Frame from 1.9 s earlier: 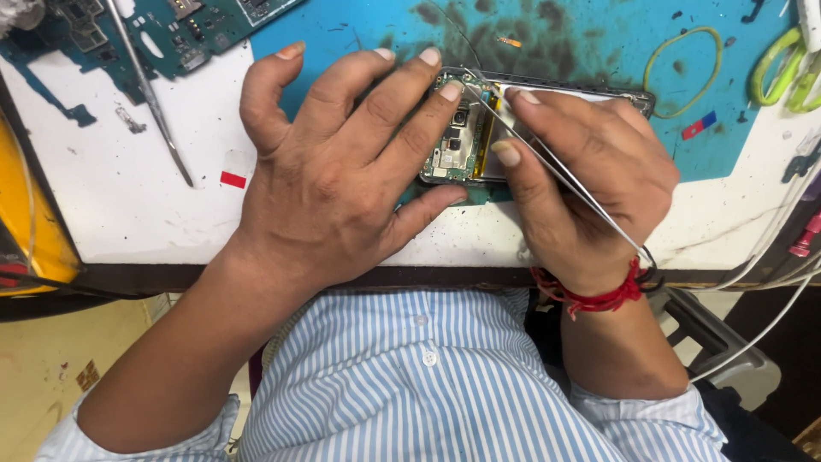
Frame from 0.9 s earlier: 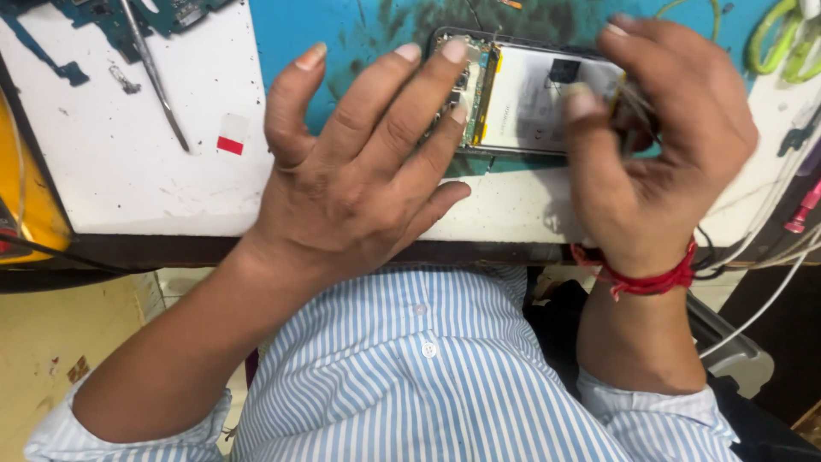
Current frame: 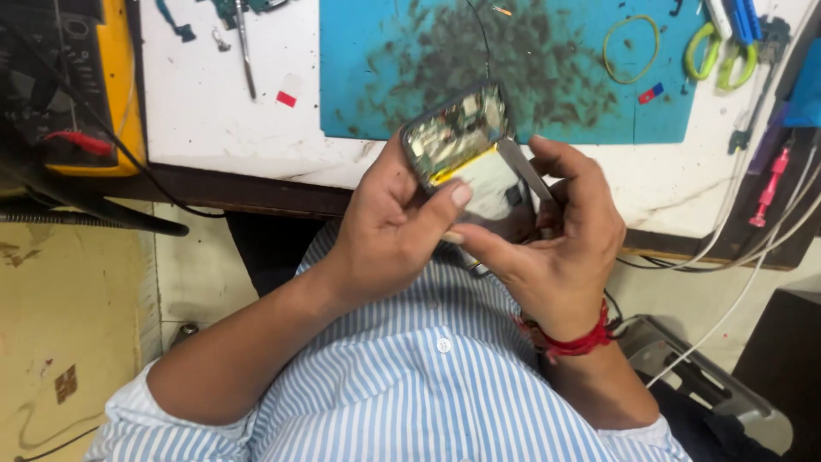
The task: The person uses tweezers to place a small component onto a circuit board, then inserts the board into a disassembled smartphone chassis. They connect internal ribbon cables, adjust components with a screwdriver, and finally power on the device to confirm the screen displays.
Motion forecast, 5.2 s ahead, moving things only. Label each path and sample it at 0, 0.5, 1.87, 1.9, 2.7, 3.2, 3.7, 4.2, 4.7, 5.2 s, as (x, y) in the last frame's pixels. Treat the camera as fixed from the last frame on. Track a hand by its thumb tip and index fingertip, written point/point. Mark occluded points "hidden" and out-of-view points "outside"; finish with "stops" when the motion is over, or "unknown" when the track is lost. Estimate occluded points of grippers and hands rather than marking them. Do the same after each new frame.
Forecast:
opened smartphone with exposed board and battery: (477, 180) (473, 218) (466, 221) (465, 220) (469, 213) (469, 205) (465, 214) stops
metal tweezers: (532, 180) (552, 168) (540, 173) (532, 173) (523, 158) (568, 170) (551, 178) (568, 170) (561, 152) (561, 146)
left hand: (461, 192)/(467, 135) (462, 234)/(474, 170) (454, 236)/(467, 169) (455, 234)/(469, 168) (457, 234)/(468, 157) (458, 217)/(467, 152) (459, 227)/(465, 153) (447, 192)/(466, 167) (456, 197)/(472, 178) (449, 194)/(474, 182)
right hand: (463, 233)/(540, 153) (492, 187)/(529, 151) (488, 199)/(541, 145) (486, 200)/(540, 146) (465, 194)/(548, 119) (519, 179)/(531, 144) (505, 182)/(556, 150) (519, 180)/(523, 153) (510, 172)/(509, 163) (508, 172)/(505, 165)

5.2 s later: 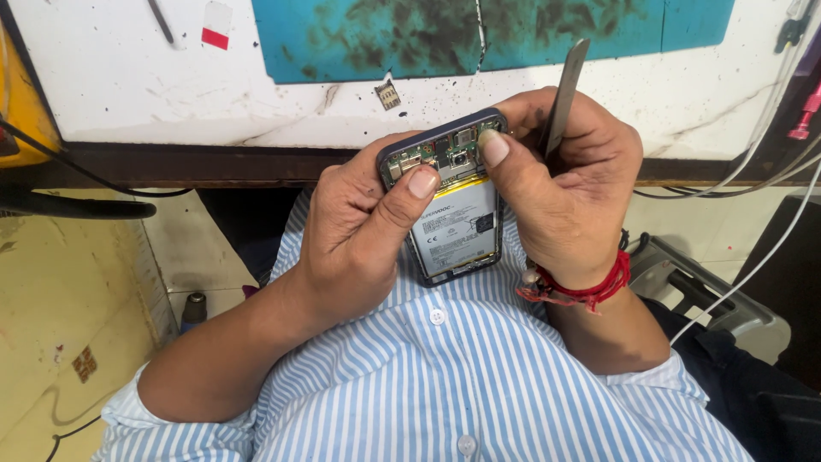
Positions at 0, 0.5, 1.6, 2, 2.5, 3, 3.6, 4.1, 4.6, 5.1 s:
opened smartphone with exposed board and battery: (452, 199) (449, 201) (427, 168) (428, 169) (418, 157) (432, 165) (440, 175) (444, 188) (443, 193) (438, 152)
metal tweezers: (563, 105) (546, 95) (448, 225) (449, 238) (444, 229) (445, 248) (482, 219) (571, 171) (537, 195) (495, 248)
left hand: (424, 176)/(455, 157) (427, 175)/(459, 155) (390, 149)/(433, 137) (396, 164)/(431, 133) (385, 152)/(420, 126) (402, 165)/(426, 121) (400, 158)/(434, 130) (413, 181)/(444, 135) (417, 189)/(447, 143) (374, 139)/(426, 121)
right hand: (497, 142)/(494, 131) (467, 152)/(496, 102) (393, 221)/(457, 111) (394, 236)/(453, 113) (393, 235)/(464, 100) (400, 230)/(451, 99) (454, 195)/(504, 73) (479, 139)/(481, 114) (478, 140)/(486, 121) (405, 236)/(470, 116)

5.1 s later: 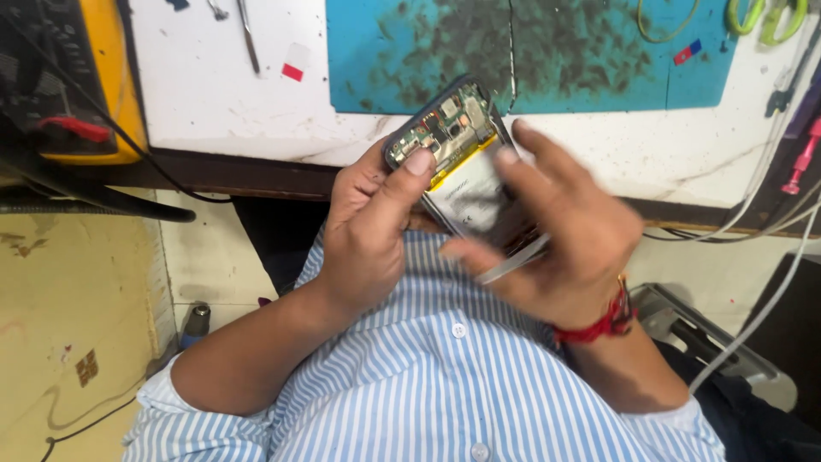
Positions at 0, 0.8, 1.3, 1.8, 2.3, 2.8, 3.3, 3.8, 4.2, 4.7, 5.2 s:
opened smartphone with exposed board and battery: (470, 173) (502, 183) (512, 112) (517, 108) stops
metal tweezers: (520, 258) (541, 249) (535, 205) (524, 211) (521, 211) stops
left hand: (416, 160)/(460, 147) (464, 185)/(469, 179) (447, 125)/(449, 123) (442, 125)/(456, 122) stops
right hand: (438, 245)/(501, 143) (512, 259)/(510, 167) (513, 157)/(523, 141) stops

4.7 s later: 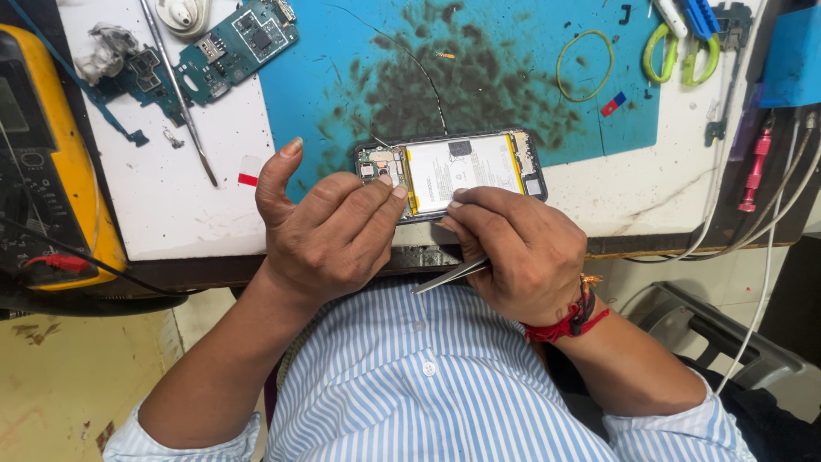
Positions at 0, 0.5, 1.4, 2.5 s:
metal tweezers: (459, 272) (458, 273) (457, 269) (520, 213)
left hand: (386, 194)/(399, 194) (386, 194)/(397, 193) (390, 191)/(396, 190) (401, 179)/(386, 180)
right hand: (447, 219)/(458, 207) (446, 220)/(457, 207) (444, 215)/(457, 204) (480, 168)/(479, 161)

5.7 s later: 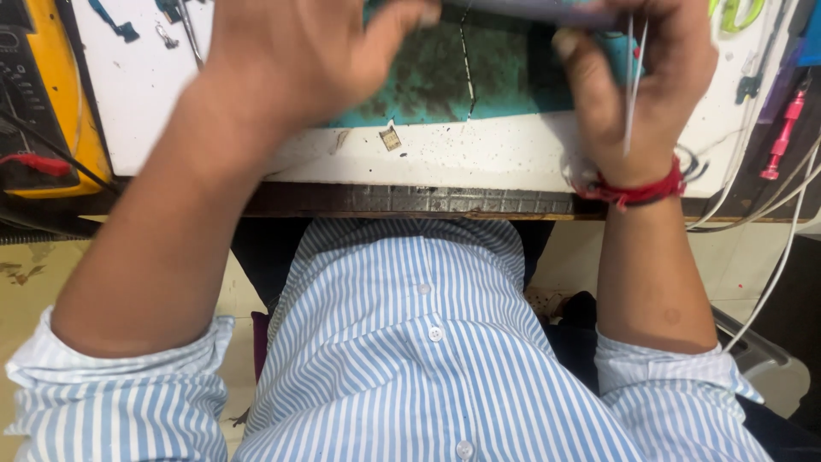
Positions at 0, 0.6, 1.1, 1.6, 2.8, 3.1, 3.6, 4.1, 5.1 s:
opened smartphone with exposed board and battery: (532, 10) (465, 79) (467, 87) (469, 92) (457, 56) (462, 72) (453, 80) (460, 73) (466, 69)
metal tweezers: (634, 77) (569, 139) (570, 144) (606, 135) (423, 162) (466, 123) (565, 35) (486, 110) (453, 119)
right hand: (570, 46)/(596, 23) (506, 139)/(547, 110) (502, 144)/(546, 115) (574, 133)/(603, 75) (436, 113)/(425, 44) (544, 26)/outside (497, 26)/outside (447, 90)/(459, 57) (431, 98)/(419, 71)

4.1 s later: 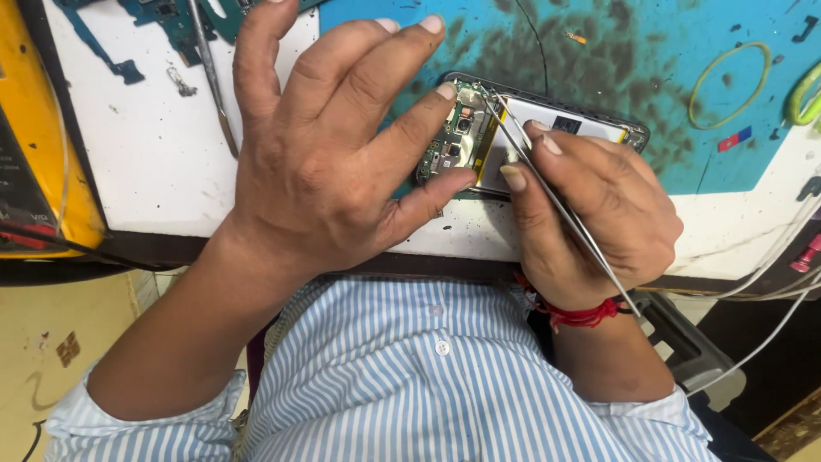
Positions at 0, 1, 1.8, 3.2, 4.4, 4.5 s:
metal tweezers: (559, 205) (517, 206) (513, 204) (512, 207) (557, 175) (558, 175)
left hand: (429, 186)/(421, 105) (416, 128)/(421, 75) (413, 121)/(428, 81) (412, 110)/(429, 87) (407, 104)/(419, 85) (406, 103)/(419, 84)
right hand: (513, 165)/(540, 140) (489, 165)/(488, 147) (488, 167)/(483, 146) (488, 169)/(484, 147) (500, 138)/(516, 120) (504, 137)/(517, 122)

